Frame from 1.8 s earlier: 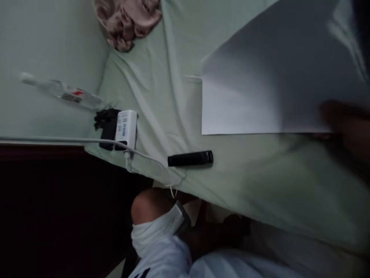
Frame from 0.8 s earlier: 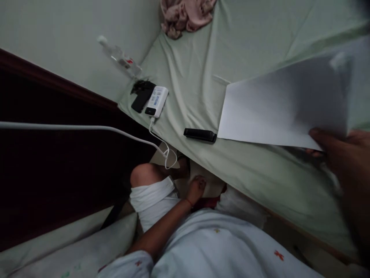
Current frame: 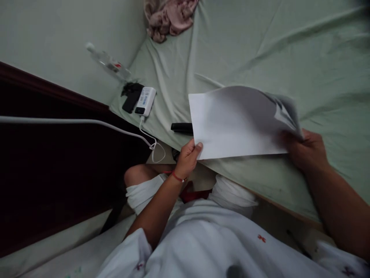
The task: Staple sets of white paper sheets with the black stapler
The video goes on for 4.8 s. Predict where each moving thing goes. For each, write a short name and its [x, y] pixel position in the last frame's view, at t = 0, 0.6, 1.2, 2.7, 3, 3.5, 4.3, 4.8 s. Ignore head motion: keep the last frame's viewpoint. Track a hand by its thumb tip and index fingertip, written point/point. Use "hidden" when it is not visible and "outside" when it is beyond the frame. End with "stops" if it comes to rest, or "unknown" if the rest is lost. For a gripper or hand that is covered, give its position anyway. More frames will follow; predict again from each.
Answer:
stack of white paper sheets: [242, 124] [250, 121] [256, 116] [262, 113] [266, 110] [263, 116] [262, 124] [264, 129]
left hand: [204, 143]/[206, 142] [206, 145]/[206, 146] [201, 142]/[200, 151] [207, 134]/[208, 132] [207, 136]/[201, 117] [212, 134]/[206, 126] [211, 138]/[206, 119] [216, 147]/[212, 138]
right hand: [277, 136]/[284, 145] [281, 131]/[285, 133] [287, 128]/[289, 134] [289, 129]/[290, 130] unknown

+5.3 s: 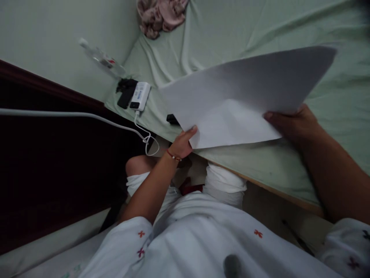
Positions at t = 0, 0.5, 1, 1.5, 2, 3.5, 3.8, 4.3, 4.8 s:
stack of white paper sheets: [243, 100] [236, 108] [233, 107] [242, 97] [246, 96] [246, 96] [243, 97] [257, 81] [232, 113]
black stapler: [172, 120] [172, 120] [172, 120] [172, 120] [185, 120] [191, 126] [197, 127] [187, 126] [178, 129]
left hand: [198, 125]/[202, 124] [210, 136]/[204, 139] [207, 138]/[200, 137] [199, 130]/[194, 133] [182, 123]/[185, 111] [189, 108]/[191, 101] [194, 112]/[195, 104] [181, 105]/[182, 107] [199, 144]/[195, 142]
right hand: [264, 118]/[270, 115] [262, 121]/[274, 128] [260, 127]/[267, 133] [260, 120]/[277, 125] [264, 119]/[272, 122] [264, 119]/[274, 123] [262, 118]/[267, 128] [271, 106]/[283, 110] [263, 119]/[266, 123]

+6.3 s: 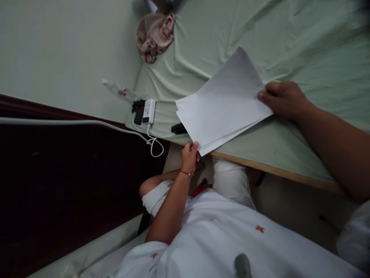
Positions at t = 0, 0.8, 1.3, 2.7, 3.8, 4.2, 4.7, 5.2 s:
stack of white paper sheets: [223, 104] [223, 104] [222, 99] [233, 89] [242, 101] [230, 96] [226, 105] [227, 107]
left hand: [199, 139]/[196, 148] [193, 135]/[196, 148] [200, 133]/[196, 132] [200, 129]/[194, 114] unknown
right hand: [260, 97]/[271, 101] [260, 97]/[274, 99] [259, 94]/[271, 99] [265, 98]/[269, 91] [257, 108]/[261, 93] unknown

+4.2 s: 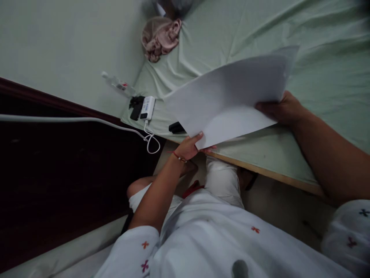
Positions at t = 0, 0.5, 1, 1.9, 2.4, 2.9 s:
stack of white paper sheets: [228, 100] [224, 108] [225, 110] [213, 108] [207, 119] [210, 122]
left hand: [204, 132]/[208, 132] [211, 142]/[209, 149] [211, 142]/[209, 152] [205, 140]/[201, 152] [198, 147]/[194, 159] [193, 148]/[190, 157]

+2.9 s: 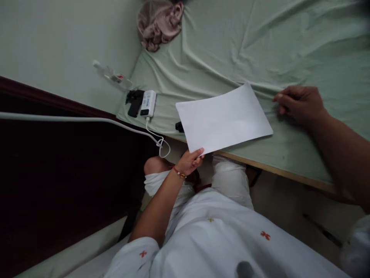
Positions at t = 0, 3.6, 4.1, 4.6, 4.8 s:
stack of white paper sheets: [224, 120] [241, 131] [252, 135] [240, 118] [243, 111]
left hand: [207, 148]/[201, 158] [223, 156]/[217, 170] [223, 163]/[218, 173] [217, 148]/[215, 159] [214, 143]/[218, 159]

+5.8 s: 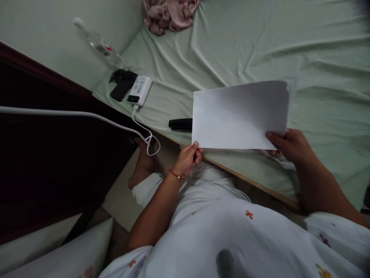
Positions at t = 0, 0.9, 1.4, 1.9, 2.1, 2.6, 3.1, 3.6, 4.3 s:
stack of white paper sheets: [239, 117] [240, 112] [241, 111] [242, 113] [242, 112] [241, 113] [241, 114] [251, 119] [264, 113]
black stapler: [182, 124] [186, 125] [185, 129] [186, 135] [186, 135] [187, 134] [198, 134] [193, 127] [182, 134]
left hand: [202, 136]/[201, 152] [182, 130]/[185, 119] [181, 133]/[186, 123] [181, 136]/[189, 129] [182, 137]/[189, 129] [183, 121]/[186, 113] [195, 121]/[195, 114] [186, 109]/[188, 107] [200, 154]/[210, 149]
right hand: [262, 137]/[271, 144] [262, 130]/[270, 136] [263, 130]/[271, 136] [264, 130]/[272, 136] [264, 130]/[271, 136] [263, 130]/[269, 138] [262, 132]/[266, 139] [275, 140]/[280, 144] [285, 135]/[291, 135]

